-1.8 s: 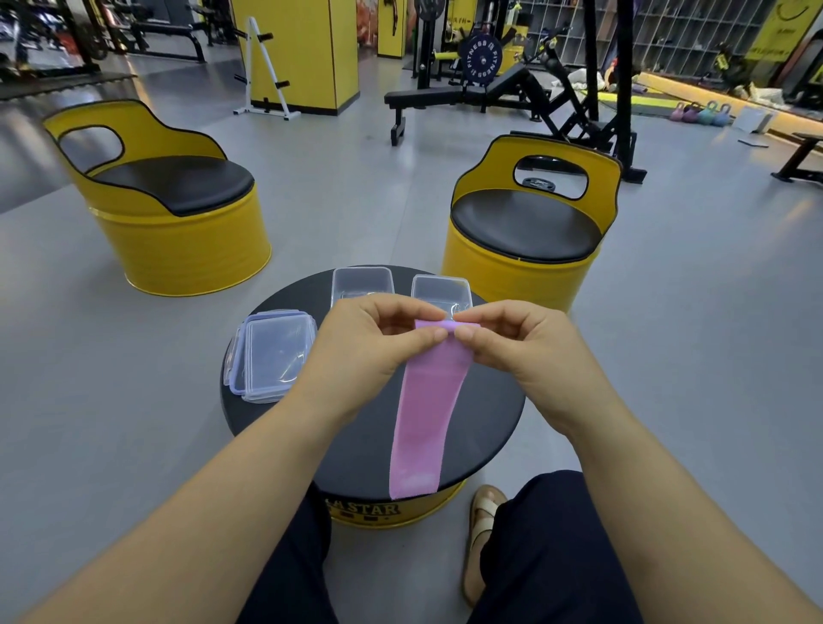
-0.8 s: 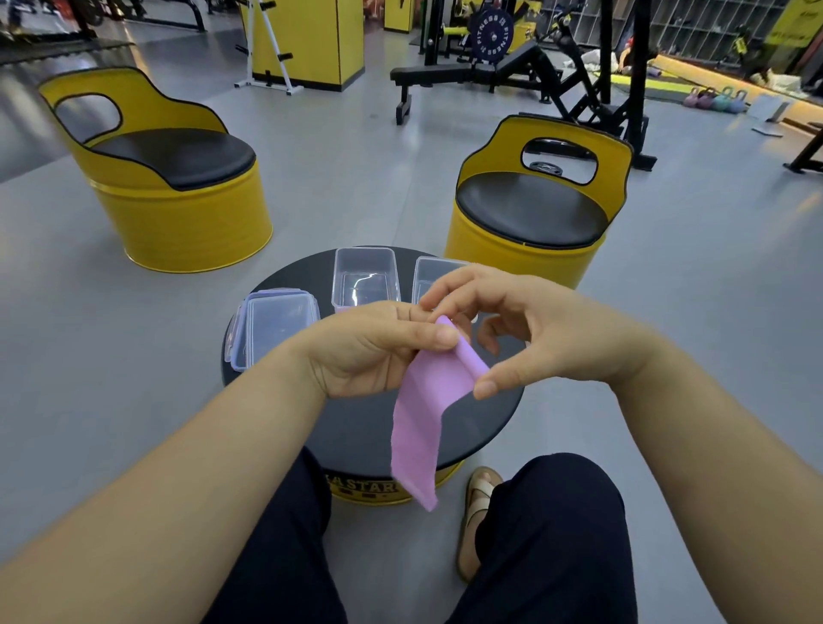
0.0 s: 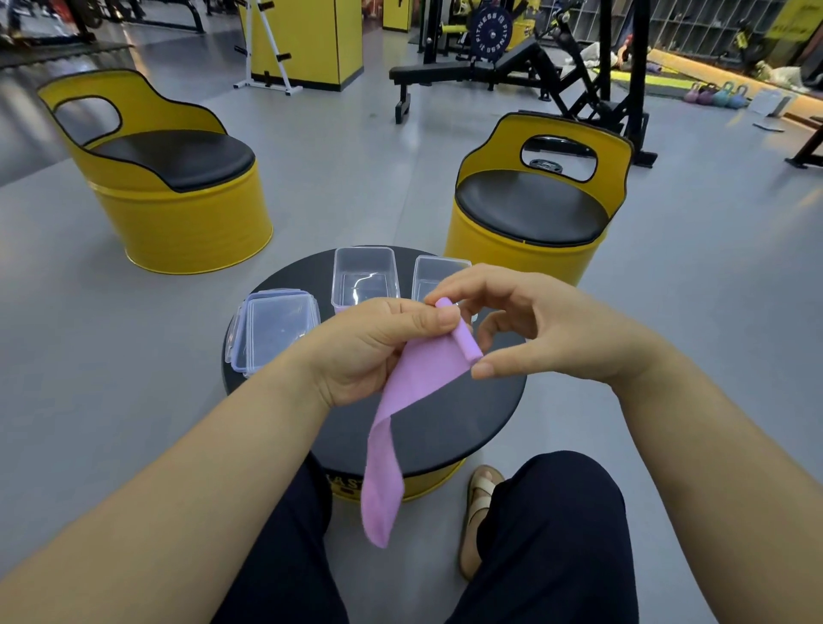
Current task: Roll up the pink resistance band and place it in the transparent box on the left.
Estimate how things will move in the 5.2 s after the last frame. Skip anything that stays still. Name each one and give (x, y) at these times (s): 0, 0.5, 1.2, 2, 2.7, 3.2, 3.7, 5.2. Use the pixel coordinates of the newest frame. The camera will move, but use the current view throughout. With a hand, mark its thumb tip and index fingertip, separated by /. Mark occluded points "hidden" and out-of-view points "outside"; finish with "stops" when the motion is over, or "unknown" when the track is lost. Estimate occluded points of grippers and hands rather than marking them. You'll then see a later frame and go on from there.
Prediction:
pink resistance band: (418, 376) (416, 373) (416, 364) (444, 378) (450, 378) (451, 368) (454, 372) (441, 371)
left hand: (459, 320)/(469, 353) (465, 314)/(472, 346) (469, 296)/(476, 317) (462, 315)/(469, 301) (462, 316)/(466, 302) (458, 321)/(462, 306) (455, 330)/(461, 311) (451, 339)/(459, 318)
right hand: (467, 365)/(430, 308) (466, 365)/(431, 297) (454, 325)/(457, 285) (477, 309)/(464, 292) (473, 323)/(466, 294) (470, 328)/(472, 302) (477, 322)/(465, 303) (464, 327)/(450, 318)

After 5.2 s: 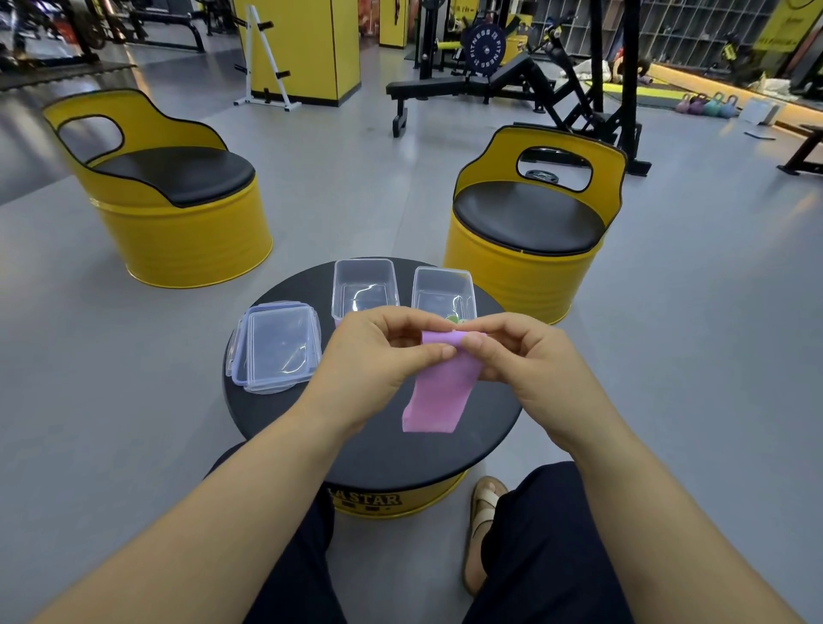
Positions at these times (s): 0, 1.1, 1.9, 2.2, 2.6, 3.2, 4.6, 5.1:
pink resistance band: (442, 382) (431, 376) (419, 401) (419, 394) (419, 398) (411, 384) (442, 372) (447, 375)
left hand: (452, 351)/(459, 329) (445, 336)/(468, 347) (451, 341)/(479, 361) (458, 342)/(479, 354) (460, 353)/(471, 365) (435, 327)/(445, 336) (453, 349)/(452, 329) (446, 348)/(446, 317)
right hand: (464, 339)/(450, 329) (453, 368)/(456, 332) (451, 397)/(416, 329) (452, 387)/(416, 317) (454, 399)/(420, 331) (448, 345)/(443, 323) (459, 356)/(449, 326) (460, 347)/(451, 328)

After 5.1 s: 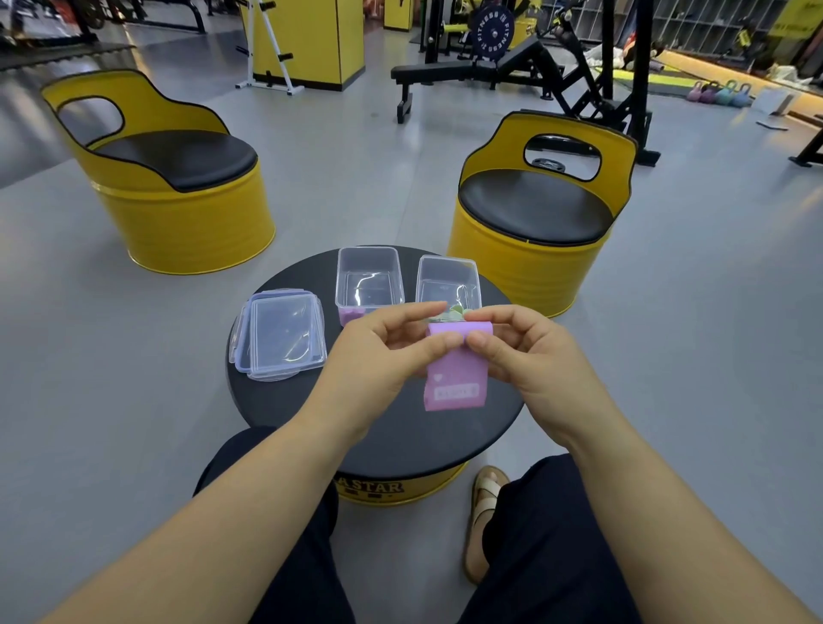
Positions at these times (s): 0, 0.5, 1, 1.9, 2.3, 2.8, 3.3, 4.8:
pink resistance band: (457, 365) (454, 359) (457, 357) (446, 343) (442, 359) (451, 370) (430, 372) (373, 296)
left hand: (456, 337)/(457, 306) (449, 349)/(454, 315) (447, 343)/(452, 329) (437, 338)/(441, 326) (441, 342)/(461, 341) (450, 356)/(459, 357) (428, 362)/(439, 364) (376, 298)/(375, 290)
right hand: (471, 337)/(461, 318) (468, 332)/(459, 319) (463, 348)/(466, 324) (447, 362)/(461, 337) (437, 403)/(426, 314) (440, 401)/(432, 339) (417, 406)/(411, 341) (372, 299)/(372, 294)

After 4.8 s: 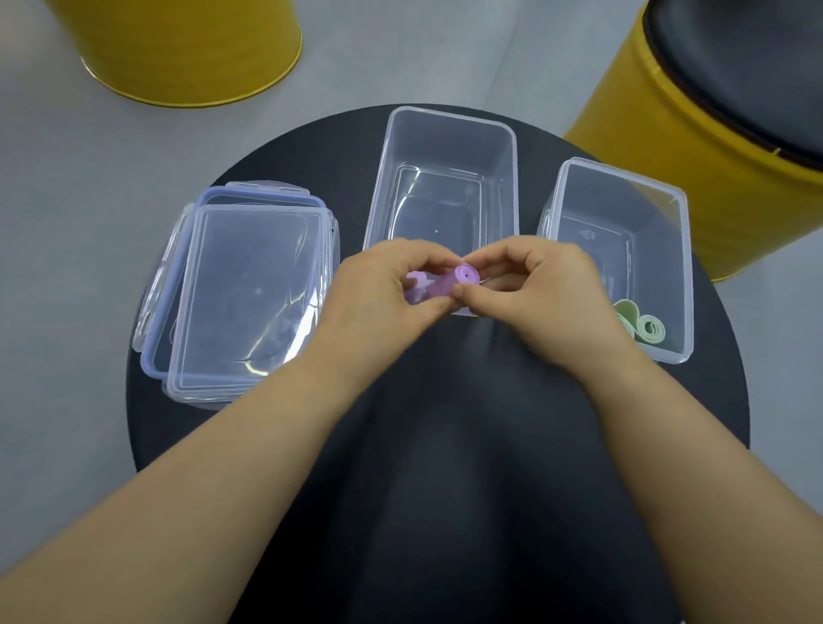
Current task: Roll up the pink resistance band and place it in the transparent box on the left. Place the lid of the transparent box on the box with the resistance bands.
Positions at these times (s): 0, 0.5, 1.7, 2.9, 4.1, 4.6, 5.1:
pink resistance band: (457, 279) (443, 263) (437, 282) (441, 276) (452, 290) stops
left hand: (463, 290)/(465, 263) (389, 283)/(395, 280) (390, 274)/(394, 270) (387, 275)/(395, 271) (386, 276)/(394, 274) (336, 270)/(348, 256) (201, 359)/(206, 362)
right hand: (451, 287)/(456, 273) (444, 263)/(439, 258) (438, 285)/(428, 278) (436, 283)/(435, 268) (431, 276)/(432, 273) (386, 233)/(376, 234) (300, 341)/(330, 342)

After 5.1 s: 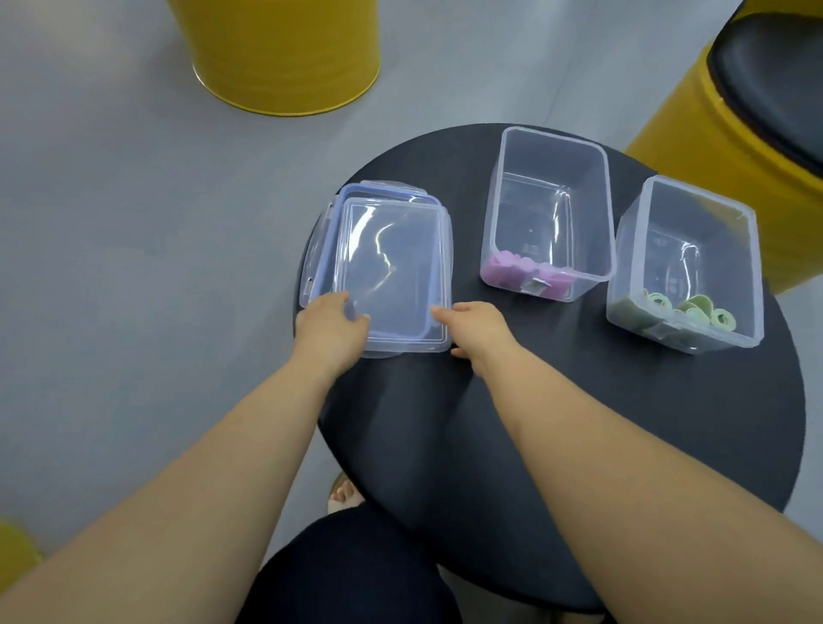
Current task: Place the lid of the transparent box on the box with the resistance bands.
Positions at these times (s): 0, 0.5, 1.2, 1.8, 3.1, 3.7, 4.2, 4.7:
clear plastic lid: (391, 274) (375, 259) (767, 253) (714, 248) (699, 254) stops
left hand: (360, 316)/(367, 318) (327, 281)/(315, 258) (695, 238)/(706, 253) (645, 237)/(668, 235) (647, 238)/(646, 244) (647, 239)/(661, 232) (643, 254)/(661, 262) (648, 274)/(624, 277)
right hand: (432, 310)/(446, 315) (431, 301)/(439, 282) (822, 294)/(798, 294) (775, 272)/(749, 279) (748, 284)/(750, 289) (744, 294)/(739, 299) stops

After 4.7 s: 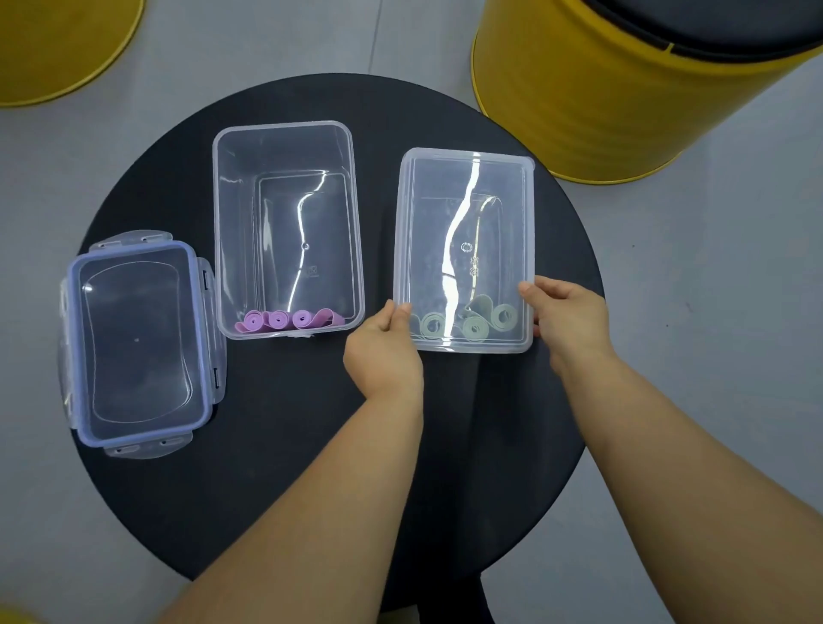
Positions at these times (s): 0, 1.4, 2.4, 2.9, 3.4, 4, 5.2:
blue-rimmed clip lid: (138, 342) (138, 342) (138, 342) (138, 342) (138, 342) (138, 342) (110, 347)
left hand: (402, 303)/(392, 298) (444, 228)/(409, 176) (468, 212)/(442, 152) (456, 242)/(442, 216) (394, 333)/(404, 335) (401, 322)/(410, 335) (22, 406)/(39, 406)
right hand: (519, 282)/(524, 277) (537, 205)/(524, 232) (484, 196)/(514, 150) (516, 261)/(551, 237) (507, 327)/(524, 337) (500, 328)/(501, 344) (119, 375)/(114, 363)

